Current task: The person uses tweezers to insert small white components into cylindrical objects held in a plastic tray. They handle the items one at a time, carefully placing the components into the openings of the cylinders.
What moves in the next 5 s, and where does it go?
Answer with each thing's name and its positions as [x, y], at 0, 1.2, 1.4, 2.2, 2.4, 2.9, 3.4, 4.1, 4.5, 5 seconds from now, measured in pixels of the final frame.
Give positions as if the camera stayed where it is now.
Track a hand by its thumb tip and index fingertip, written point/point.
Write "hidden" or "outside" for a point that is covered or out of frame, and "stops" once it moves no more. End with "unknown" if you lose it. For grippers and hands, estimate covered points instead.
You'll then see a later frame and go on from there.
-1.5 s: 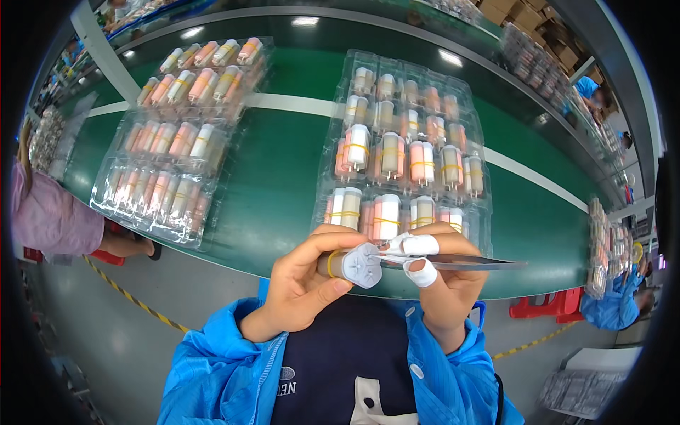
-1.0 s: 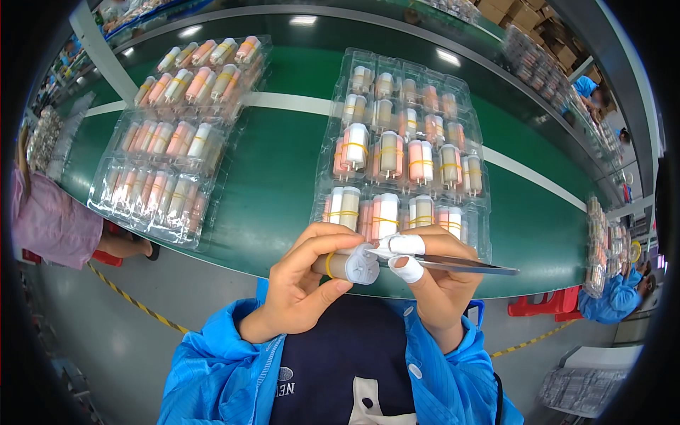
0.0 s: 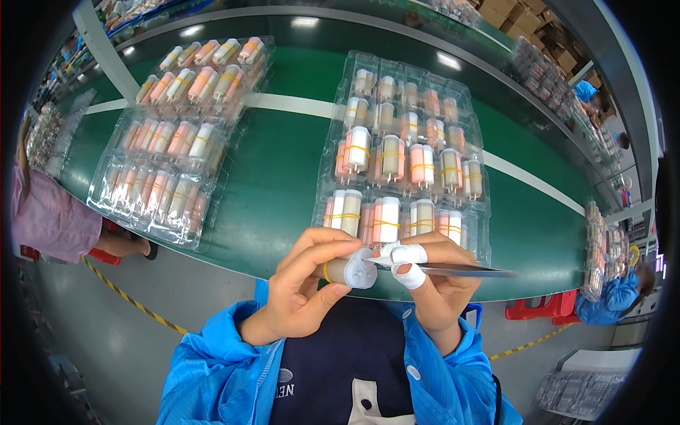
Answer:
metal tweezers: [444, 269] [468, 252] [448, 264] [439, 264] [446, 270] [433, 277] [435, 273] [432, 273] [437, 266] [437, 267]
rubber-banded bundle of three cylinders: [346, 269] [336, 265] [332, 266] [334, 270] [334, 269] [340, 276] [338, 273] [337, 272] [341, 276] [339, 270]
left hand: [352, 291]/[357, 242] [338, 286]/[344, 232] [335, 290]/[344, 239] [350, 290]/[341, 247] [348, 287]/[339, 248] [350, 292]/[347, 252] [348, 288]/[346, 250] [347, 285]/[346, 248] [345, 289]/[351, 254] [353, 287]/[347, 246]
right hand: [393, 268]/[401, 250] [430, 262]/[433, 241] [402, 277]/[407, 251] [384, 277]/[393, 248] [397, 280]/[404, 251] [385, 279]/[391, 256] [384, 273]/[389, 255] [380, 272]/[385, 255] [381, 270]/[378, 260] [391, 272]/[392, 256]

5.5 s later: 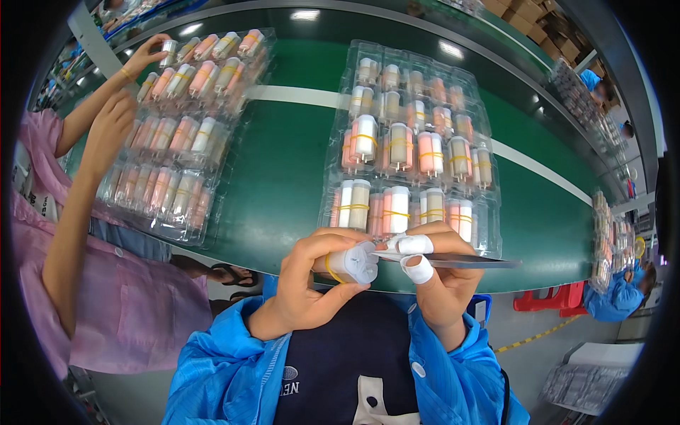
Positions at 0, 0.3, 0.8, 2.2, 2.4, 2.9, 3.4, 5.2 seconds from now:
metal tweezers: [450, 260] [467, 242] [477, 198] [445, 267] [444, 266] [445, 264] [447, 251] [446, 261]
left hand: [364, 283]/[348, 243] [365, 290]/[350, 245] [356, 285]/[351, 239] [360, 280]/[357, 240] [360, 279]/[357, 239] [360, 276]/[352, 238] [353, 279]/[361, 246] [352, 262]/[353, 232]
right hand: [402, 263]/[404, 243] [450, 245]/[446, 228] [500, 198]/[484, 186] [389, 268]/[394, 243] [390, 268]/[393, 243] [388, 260]/[392, 242] [388, 262]/[384, 246] [391, 262]/[398, 239]

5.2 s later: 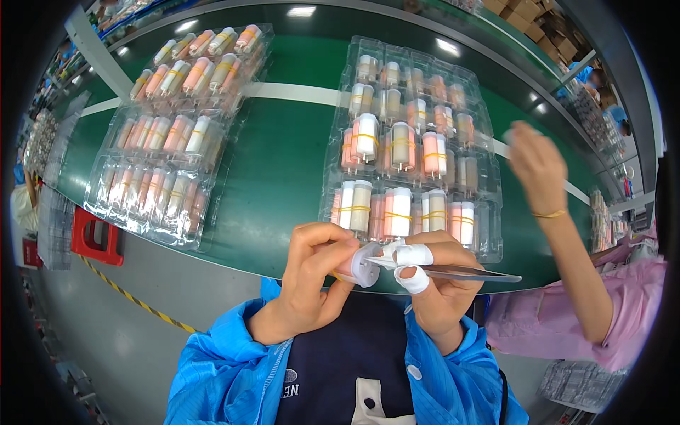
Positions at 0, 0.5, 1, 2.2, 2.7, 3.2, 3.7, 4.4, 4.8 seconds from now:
metal tweezers: [448, 272] [444, 271] [460, 258] [446, 262] [444, 260] [442, 265] [450, 237] [442, 259] [455, 272]
rubber-banded bundle of three cylinders: [356, 265] [355, 264] [354, 265] [348, 265] [349, 265] [348, 263] [358, 280] [340, 259] [343, 258]
left hand: [354, 267]/[356, 241] [350, 268]/[359, 241] [351, 274]/[353, 241] [350, 271]/[343, 245] [350, 270]/[346, 244] [350, 267]/[347, 243] [354, 277]/[360, 260] [348, 290]/[335, 225] [338, 276]/[350, 220]
right hand: [394, 273]/[401, 250] [389, 265]/[393, 249] [412, 263]/[416, 244] [395, 264]/[402, 244] [395, 261]/[401, 244] [387, 260]/[394, 244] [396, 261]/[394, 249] [397, 275]/[402, 254] [406, 284]/[412, 265]

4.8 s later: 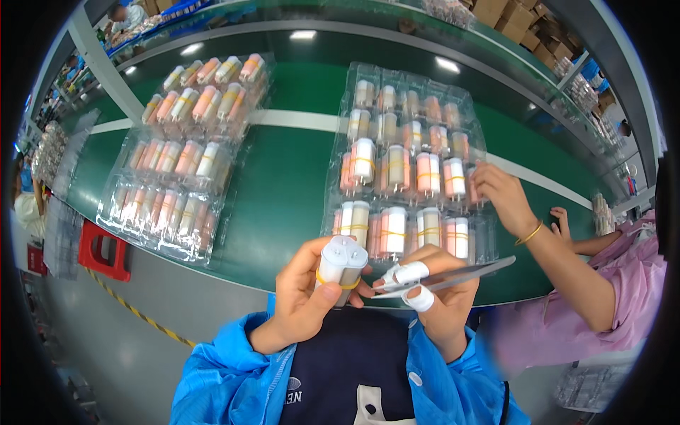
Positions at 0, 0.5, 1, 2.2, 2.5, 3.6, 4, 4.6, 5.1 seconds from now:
metal tweezers: [446, 279] [478, 306] [434, 303] [412, 288] [407, 285] [405, 282] stops
rubber-banded bundle of three cylinders: [339, 270] [391, 215] [411, 159] [650, 169] stops
left hand: [332, 284]/[347, 236] [436, 245]/[416, 177] [459, 186]/[445, 126] [436, 179]/[431, 105] [409, 311]/[447, 233] outside outside outside outside
right hand: [400, 294]/[404, 275] [445, 297]/[448, 292] [420, 297]/[427, 294] [405, 288]/[414, 286] stops

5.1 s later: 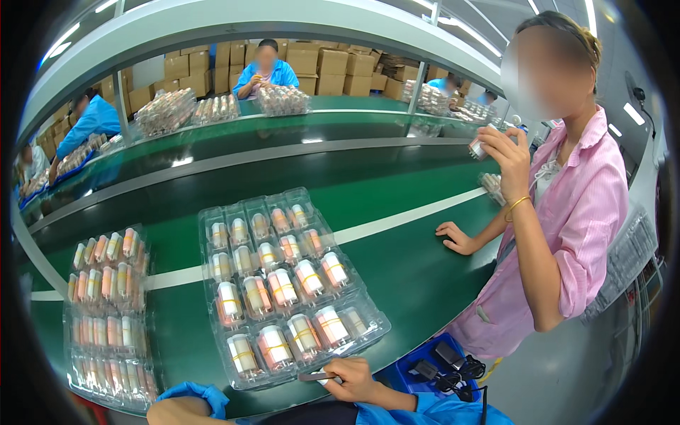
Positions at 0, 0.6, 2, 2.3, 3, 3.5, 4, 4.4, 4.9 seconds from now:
metal tweezers: [320, 375] [317, 395] hidden [326, 385] [324, 385] [322, 384] stops
rubber-banded bundle of three cylinders: [482, 145] [482, 145] [273, 344] [253, 327] [241, 317] [242, 310] [242, 309] [241, 307] [238, 305]
left hand: outside outside [273, 379]/[286, 320] [266, 373]/[269, 302] [261, 365]/[251, 289] [268, 350]/[249, 284] [271, 343]/[248, 285] [263, 327]/[245, 283] [256, 318]/[242, 277]
right hand: [322, 378]/[327, 374] [319, 392]/[322, 384] [314, 391]/[298, 384] [327, 383]/[325, 376] stops

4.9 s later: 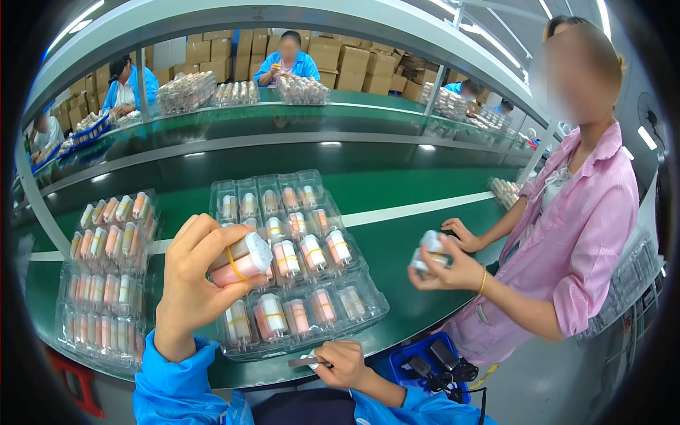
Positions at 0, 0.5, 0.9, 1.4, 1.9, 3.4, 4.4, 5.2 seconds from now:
metal tweezers: [308, 361] [306, 361] [307, 361] [300, 361] [304, 362] [392, 293] [485, 262] hidden
rubber-banded bundle of three cylinders: [240, 261] [238, 254] [239, 253] [234, 250] [220, 221] [226, 221] [331, 193] [370, 213]
clear plastic tray partly filled with cylinder bundles: [284, 251] [284, 251] [284, 251] [284, 251] [284, 251] [283, 252] [384, 229] [406, 232]
left hand: [255, 279]/[248, 233] [258, 272]/[239, 224] [256, 270]/[240, 225] [244, 272]/[235, 226] [231, 246]/[220, 198] [220, 244]/[207, 233] [334, 215]/[315, 202] [336, 234]/[326, 214]
right hand: [313, 361]/[317, 356] [313, 361]/[316, 355] [314, 361]/[316, 355] [311, 361]/[315, 356] [312, 361]/[315, 357] [374, 302]/[381, 292] [468, 268]/[470, 262] [463, 275]/[466, 268]

